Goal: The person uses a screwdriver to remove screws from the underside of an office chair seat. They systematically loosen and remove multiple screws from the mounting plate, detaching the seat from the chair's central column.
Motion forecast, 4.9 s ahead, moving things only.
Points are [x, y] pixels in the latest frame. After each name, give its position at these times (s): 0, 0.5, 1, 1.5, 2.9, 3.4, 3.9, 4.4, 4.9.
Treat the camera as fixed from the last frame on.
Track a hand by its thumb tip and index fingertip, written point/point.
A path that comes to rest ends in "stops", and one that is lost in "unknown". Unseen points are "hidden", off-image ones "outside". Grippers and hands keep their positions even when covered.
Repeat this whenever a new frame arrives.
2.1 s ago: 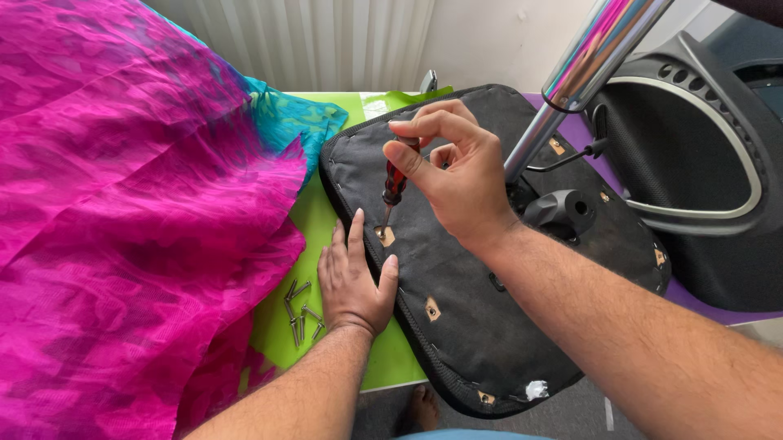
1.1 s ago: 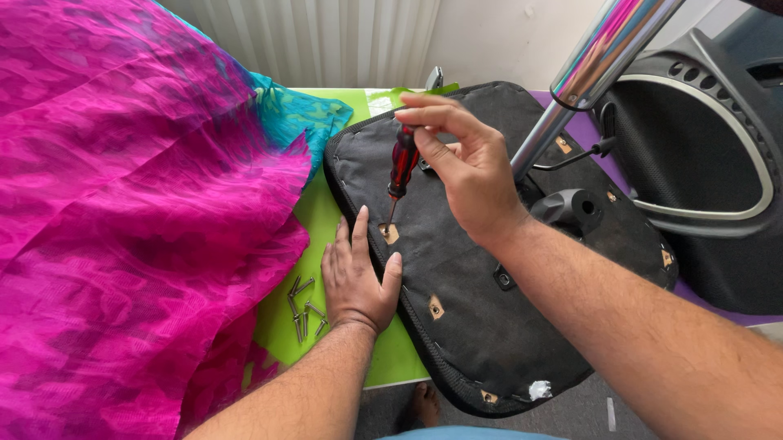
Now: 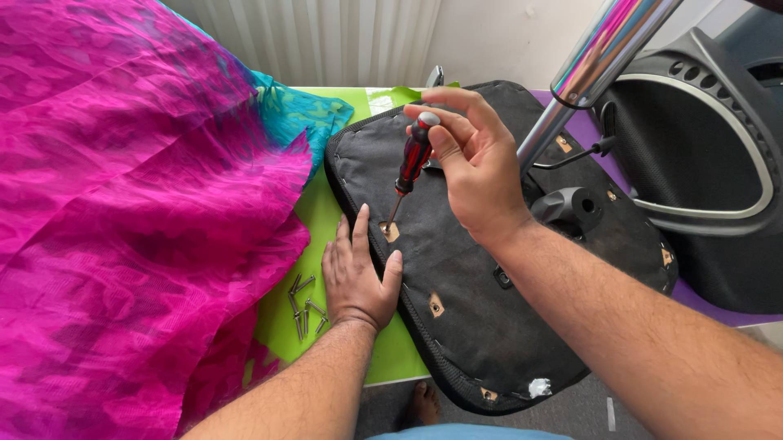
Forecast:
right hand: [432, 129]/[425, 103] [408, 140]/[420, 123] [425, 133]/[418, 115] [414, 138]/[422, 120] [417, 134]/[411, 115] [436, 132]/[433, 120] [409, 142]/[413, 131] [419, 143]/[432, 131] [429, 141]/[438, 136]

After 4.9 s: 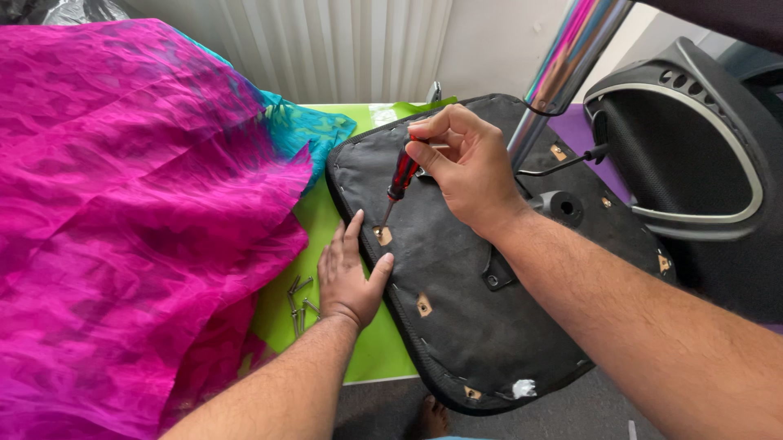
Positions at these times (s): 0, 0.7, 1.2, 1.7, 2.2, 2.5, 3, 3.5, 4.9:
red and black screwdriver: [401, 178] [401, 174] [388, 177] [389, 184] [386, 179] [382, 183] [384, 182] [379, 184] [377, 186]
right hand: [410, 147]/[418, 142] [412, 159]/[422, 139] [404, 155]/[400, 131] [393, 157]/[409, 147] [401, 150]/[394, 131] [386, 158]/[397, 139] [392, 156]/[394, 138] [377, 155]/[388, 142] [369, 156]/[384, 145]

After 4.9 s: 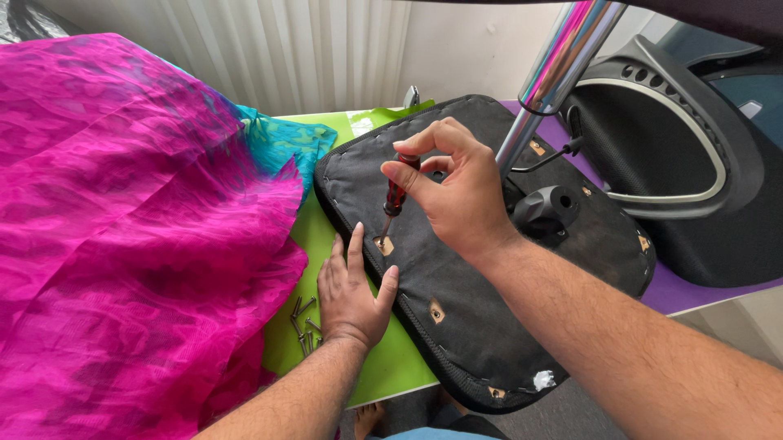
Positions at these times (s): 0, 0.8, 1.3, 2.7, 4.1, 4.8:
right hand: [385, 168]/[398, 155] [393, 163]/[393, 145] [398, 160]/[409, 149] [396, 167]/[410, 153] [393, 163]/[406, 148] [382, 166]/[390, 145]

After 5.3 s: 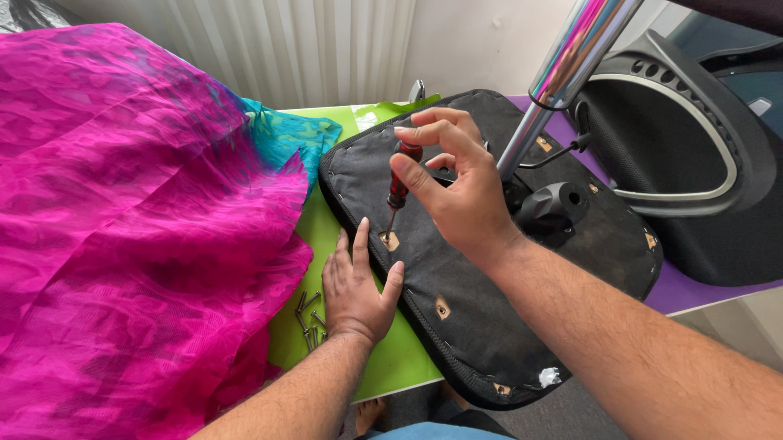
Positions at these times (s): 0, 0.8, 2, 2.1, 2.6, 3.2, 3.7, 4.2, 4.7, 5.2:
right hand: [400, 165]/[401, 142] [404, 164]/[410, 141] [408, 153]/[405, 137] [414, 153]/[415, 124] [412, 160]/[413, 137] [404, 163]/[416, 148] [419, 151]/[415, 135] [404, 151]/[407, 137] [410, 147]/[408, 141] [415, 160]/[416, 134]

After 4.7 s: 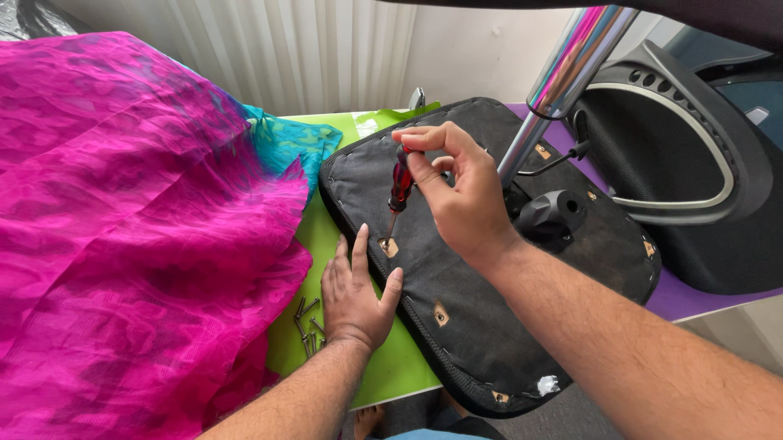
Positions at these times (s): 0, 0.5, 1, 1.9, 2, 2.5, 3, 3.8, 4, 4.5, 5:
right hand: [408, 154]/[406, 148] [412, 167]/[414, 141] [406, 168]/[416, 148] [399, 172]/[402, 153] [403, 164]/[401, 147] [407, 172]/[421, 153] [413, 161]/[411, 134] [415, 160]/[413, 138] [421, 157]/[414, 145] [415, 165]/[427, 128] [400, 169]/[416, 152]

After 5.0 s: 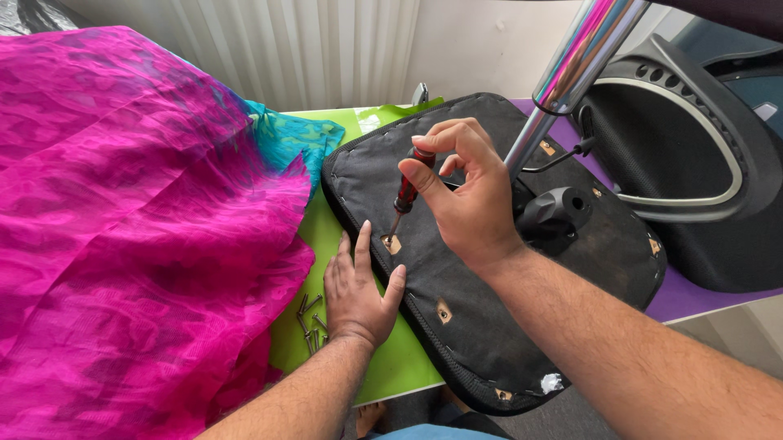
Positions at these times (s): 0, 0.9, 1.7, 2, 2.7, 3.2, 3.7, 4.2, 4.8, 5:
right hand: [402, 163]/[418, 147] [409, 159]/[419, 141] [418, 152]/[428, 124] [410, 160]/[425, 143] [414, 158]/[415, 141] [421, 151]/[423, 129] [406, 159]/[421, 144] [424, 156]/[418, 136] [422, 156]/[413, 132] [415, 160]/[420, 140]

